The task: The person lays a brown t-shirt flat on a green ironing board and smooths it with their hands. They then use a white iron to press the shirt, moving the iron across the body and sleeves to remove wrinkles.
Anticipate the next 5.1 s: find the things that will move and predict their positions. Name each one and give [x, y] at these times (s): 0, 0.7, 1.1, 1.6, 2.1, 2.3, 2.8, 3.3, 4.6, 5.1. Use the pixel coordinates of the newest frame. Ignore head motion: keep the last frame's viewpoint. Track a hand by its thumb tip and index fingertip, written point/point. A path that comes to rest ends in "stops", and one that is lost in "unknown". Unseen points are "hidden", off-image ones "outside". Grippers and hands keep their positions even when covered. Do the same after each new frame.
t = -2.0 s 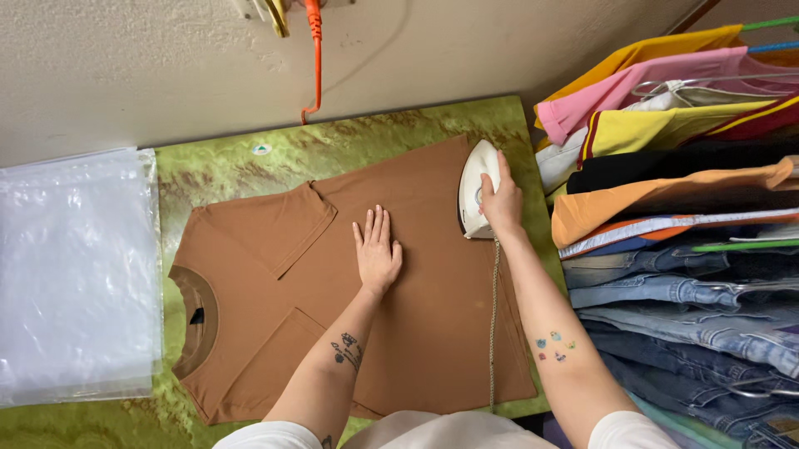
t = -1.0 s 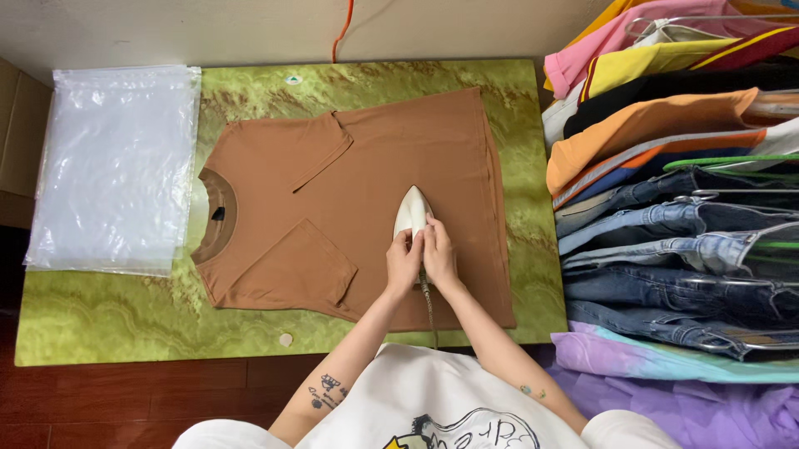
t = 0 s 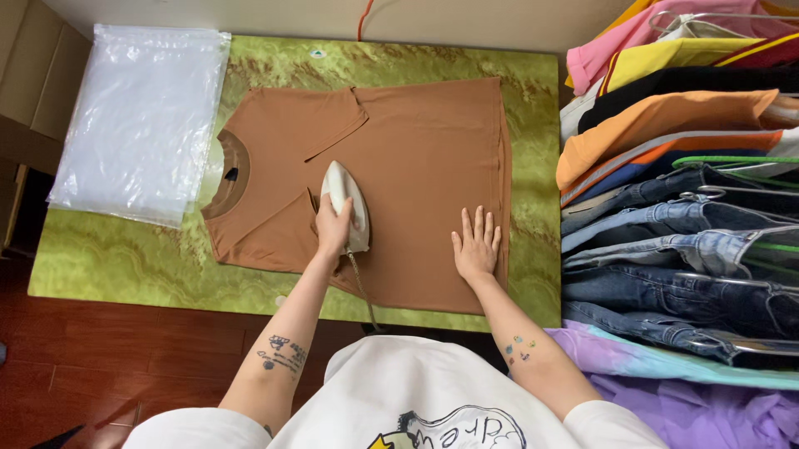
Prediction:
white clothes iron: [346, 207] [379, 220] [299, 236] [357, 227] [260, 212] [227, 212] [330, 210] [272, 202] [229, 178] [323, 213]
left hand: [352, 199]/[343, 196] [386, 216]/[372, 208] [290, 230]/[279, 230] [365, 222]/[351, 214] [263, 208]/[255, 201] [227, 212]/[222, 207] [344, 211]/[336, 209] [274, 200]/[267, 200] [230, 171]/[227, 176] [334, 212]/[327, 208]
right hand: [454, 234]/[465, 211] [463, 242]/[469, 218] [464, 243]/[469, 218] [421, 234]/[424, 209] [395, 232]/[400, 207] [393, 229]/[398, 206] [378, 221]/[381, 200] [380, 222]/[384, 200] [380, 220]/[384, 199] [371, 218]/[374, 195]

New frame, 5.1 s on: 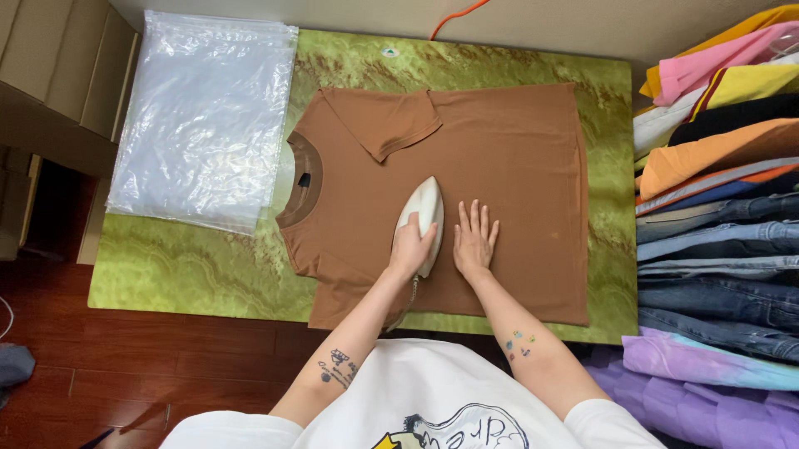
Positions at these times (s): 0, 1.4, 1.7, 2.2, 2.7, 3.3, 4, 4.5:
white clothes iron: [421, 224] [413, 234] [358, 221] [414, 234] [393, 231] [432, 229] [362, 221] [430, 239]
left hand: [436, 225]/[422, 219] [427, 236]/[414, 230] [356, 219]/[349, 219] [419, 232]/[405, 227] [398, 231]/[386, 227] [440, 229]/[429, 227] [367, 220]/[359, 219] [444, 242]/[433, 238]
right hand: [458, 228]/[461, 205] [475, 247]/[487, 223] [483, 249]/[498, 226] [472, 236]/[482, 213] [481, 247]/[491, 225] stops

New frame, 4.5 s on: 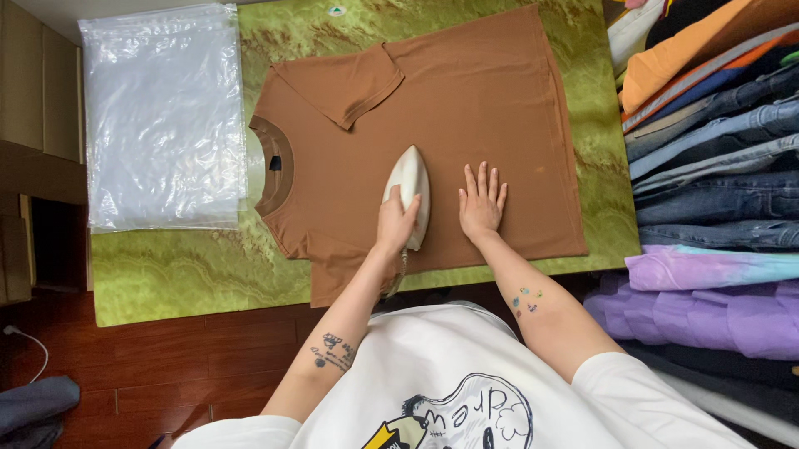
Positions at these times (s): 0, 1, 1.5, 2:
white clothes iron: [407, 197] [337, 192] [383, 194] [296, 196]
left hand: [421, 196]/[410, 195] [353, 188]/[339, 191] [387, 193]/[375, 188] [309, 184]/[295, 188]

